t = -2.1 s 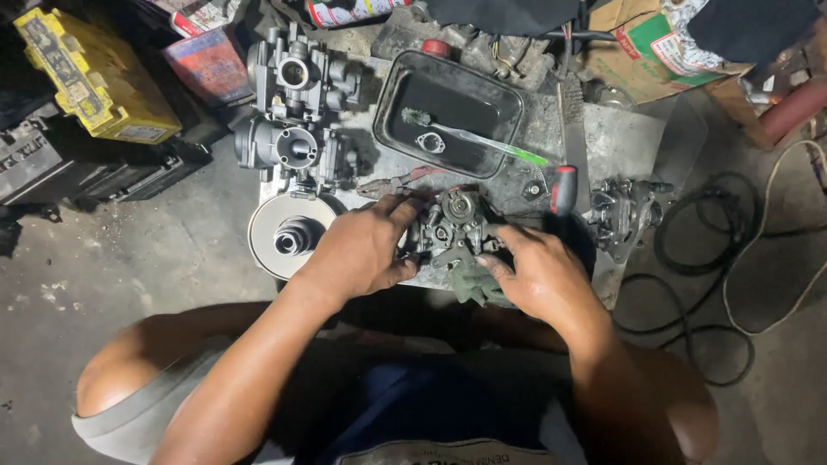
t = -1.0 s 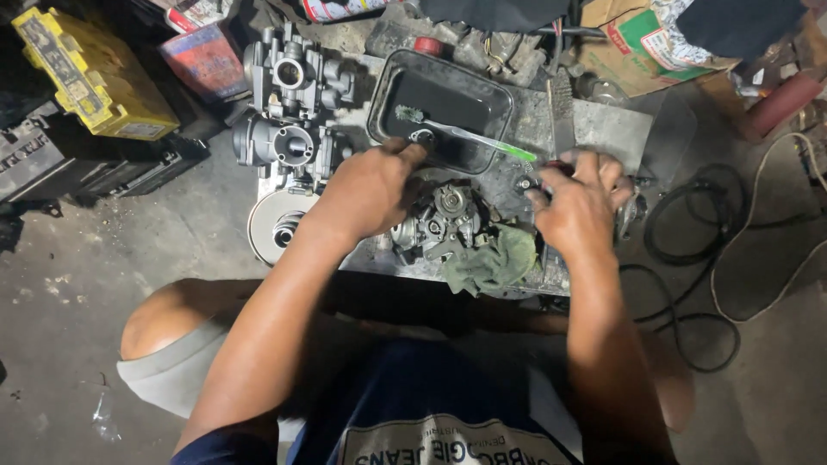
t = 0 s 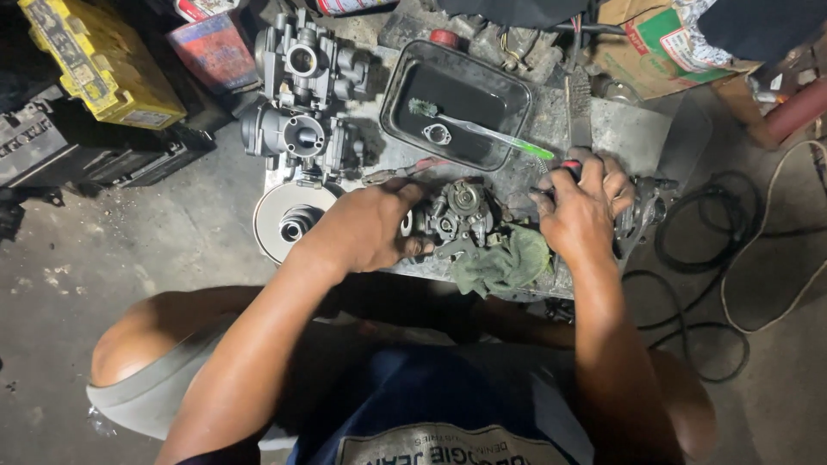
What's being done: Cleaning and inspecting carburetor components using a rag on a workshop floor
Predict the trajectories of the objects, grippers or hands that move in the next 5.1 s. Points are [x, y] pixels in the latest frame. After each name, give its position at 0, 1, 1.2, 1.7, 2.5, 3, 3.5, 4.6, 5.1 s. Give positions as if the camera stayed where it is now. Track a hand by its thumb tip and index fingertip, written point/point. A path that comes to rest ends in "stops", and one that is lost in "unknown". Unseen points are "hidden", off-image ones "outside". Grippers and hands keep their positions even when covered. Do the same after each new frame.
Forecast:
green cloth rag: [504, 265] [504, 265] [504, 265] [504, 265] [501, 254] [526, 217] [520, 242] [519, 238] [531, 239]
small black diaphragm with metal center: [539, 190] [504, 200] [490, 208] [487, 219] [487, 204] [505, 215] stops
left hand: [420, 247]/[413, 196] [442, 217]/[437, 173] [458, 218]/[453, 190] [474, 223]/[467, 218] [480, 202]/[480, 200] [491, 217]/[491, 219] [499, 222]/[502, 217] [500, 223]/[503, 203] [501, 223]/[499, 208]
right hand: [534, 201]/[547, 186] [499, 211]/[523, 178] [484, 217]/[501, 199] [496, 220]/[490, 220] [538, 233]/[536, 221] [570, 199]/[568, 199] [528, 223]/[522, 220] [534, 208]/[536, 201] [558, 206]/[552, 203]

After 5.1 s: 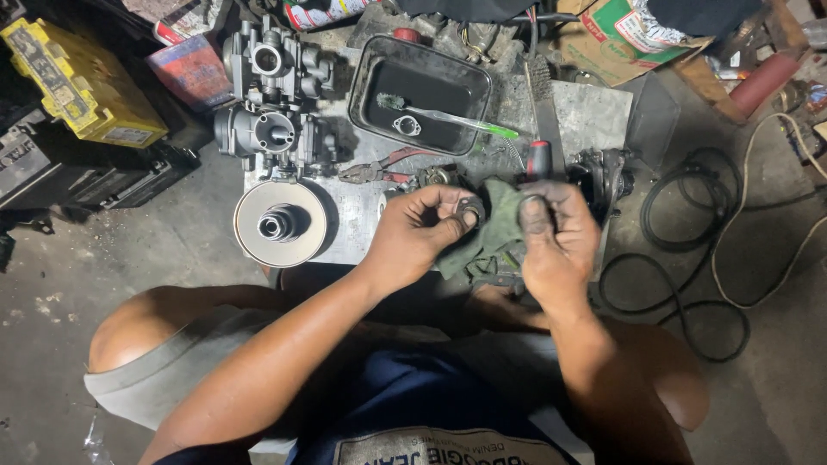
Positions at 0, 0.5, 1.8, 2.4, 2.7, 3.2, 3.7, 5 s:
green cloth rag: [494, 232] [472, 248] [482, 244] [481, 243] [471, 249] [473, 248] [474, 245] [462, 250]
small black diaphragm with metal center: [470, 214] [465, 223] [467, 224] [467, 222] [463, 217] [462, 206] stops
left hand: [473, 222]/[470, 207] [470, 240]/[469, 225] [462, 239]/[468, 228] [462, 237]/[466, 227] [466, 226]/[467, 218] [463, 215]/[461, 207] [459, 205]/[454, 190] [455, 200]/[455, 193]
right hand: [527, 201]/[521, 198] [477, 220]/[485, 208] [505, 193]/[507, 193] [495, 199]/[492, 196] [483, 207]/[486, 206] [496, 202]/[494, 199] [497, 197]/[498, 195] [472, 205]/[472, 205]

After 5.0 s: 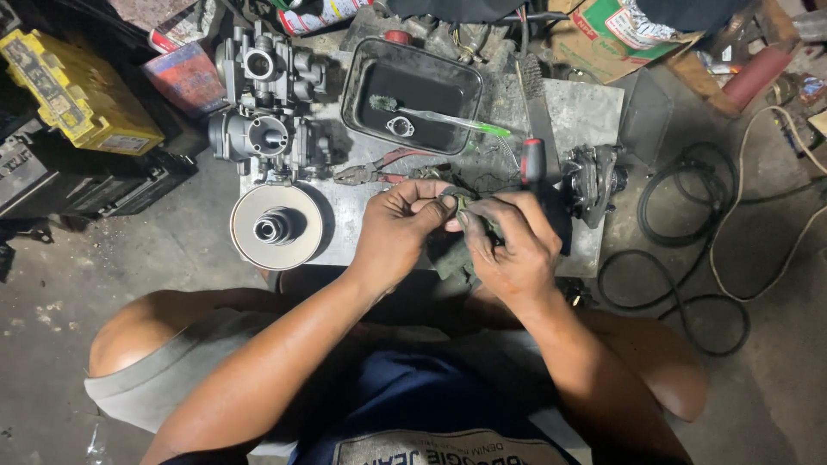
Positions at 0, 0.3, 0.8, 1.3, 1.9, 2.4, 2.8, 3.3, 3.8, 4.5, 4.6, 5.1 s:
green cloth rag: [455, 251] [456, 248] [452, 251] [457, 246] [460, 251] [483, 242] [465, 261] stops
left hand: [450, 200]/[451, 193] [449, 195]/[448, 186] [449, 202]/[452, 191] [448, 205]/[451, 194] [452, 208]/[456, 201] [449, 204]/[451, 195] [447, 205]/[451, 196] [450, 207]/[454, 196] [433, 188]/[453, 202] [439, 201]/[434, 187] [436, 197]/[439, 186] [451, 218]/[441, 189]
right hand: [467, 205]/[467, 205] [477, 202]/[477, 202] [462, 205]/[465, 205] [477, 202]/[479, 200] [471, 202]/[476, 203] [517, 213]/[525, 194] [513, 200]/[517, 199] [486, 203]/[482, 185] [471, 212]/[471, 209] [464, 211]/[474, 202] stops

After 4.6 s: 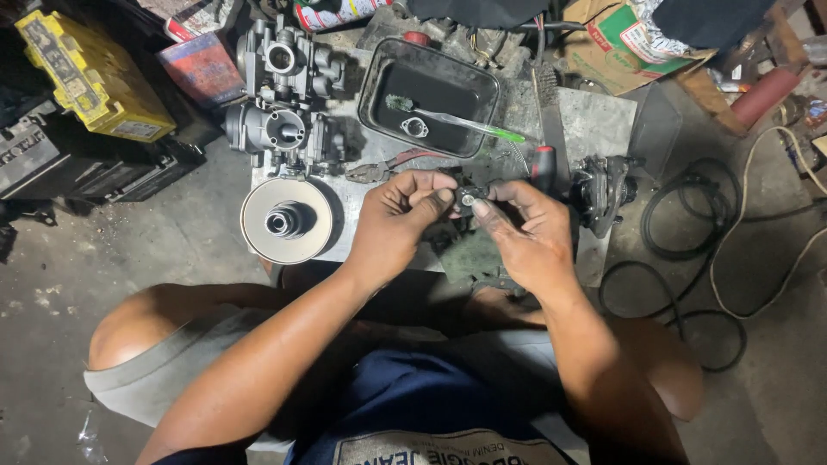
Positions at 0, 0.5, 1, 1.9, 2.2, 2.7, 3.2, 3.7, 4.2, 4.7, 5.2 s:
small black diaphragm with metal center: [468, 199] [468, 198] [468, 198] [480, 195] [475, 196] [461, 197] [450, 207] [442, 204] [444, 209] [442, 212] [441, 215]
left hand: [446, 195]/[449, 184] [460, 217]/[450, 187] [460, 222]/[448, 187] [387, 182]/[393, 165] [405, 190]/[405, 171] [441, 216]/[444, 196] [442, 209]/[441, 197] [432, 209]/[426, 202] stops
right hand: [472, 208]/[480, 202] [472, 206]/[479, 202] [471, 204]/[479, 201] [487, 202]/[495, 200] [480, 202]/[489, 201] [465, 206]/[477, 203] [457, 209]/[449, 212] [457, 218]/[453, 203] [456, 219]/[453, 212] [464, 223]/[456, 214] [456, 225]/[448, 213]

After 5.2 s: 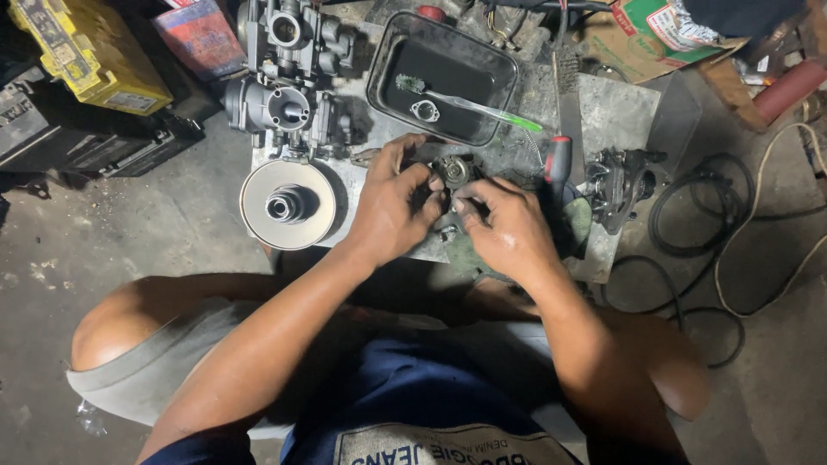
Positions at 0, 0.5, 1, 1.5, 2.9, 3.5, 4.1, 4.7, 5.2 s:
small black diaphragm with metal center: [448, 200] [446, 200] [431, 206] stops
small grimy carburetor: [445, 195] [445, 195] [439, 193] [428, 196] [418, 198] stops
left hand: [443, 198]/[436, 187] [443, 197]/[434, 168] [421, 213]/[414, 172] [415, 223]/[409, 175] stops
right hand: [464, 211]/[457, 198] [464, 212]/[457, 199] [463, 206]/[460, 190] [465, 211]/[468, 180] [422, 240]/[428, 204] [420, 241]/[430, 202] [423, 242]/[429, 214] stops

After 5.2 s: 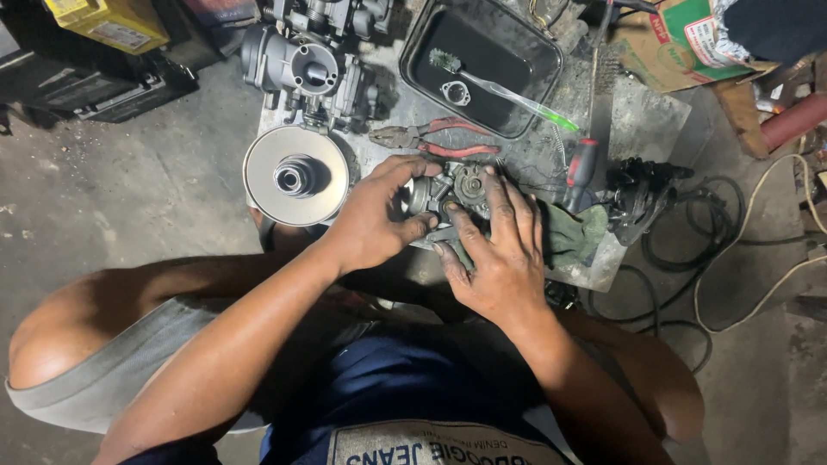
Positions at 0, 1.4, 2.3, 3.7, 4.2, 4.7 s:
left hand: [437, 222]/[434, 170] [436, 224]/[437, 170] [433, 208]/[433, 163] [437, 213]/[448, 164] [440, 176]/[444, 131] [437, 82]/[432, 95]
right hand: [437, 240]/[450, 207] [467, 242]/[459, 212] [482, 227]/[471, 202] [585, 189]/[588, 162] [602, 174]/[616, 150] [516, 122]/[523, 104]

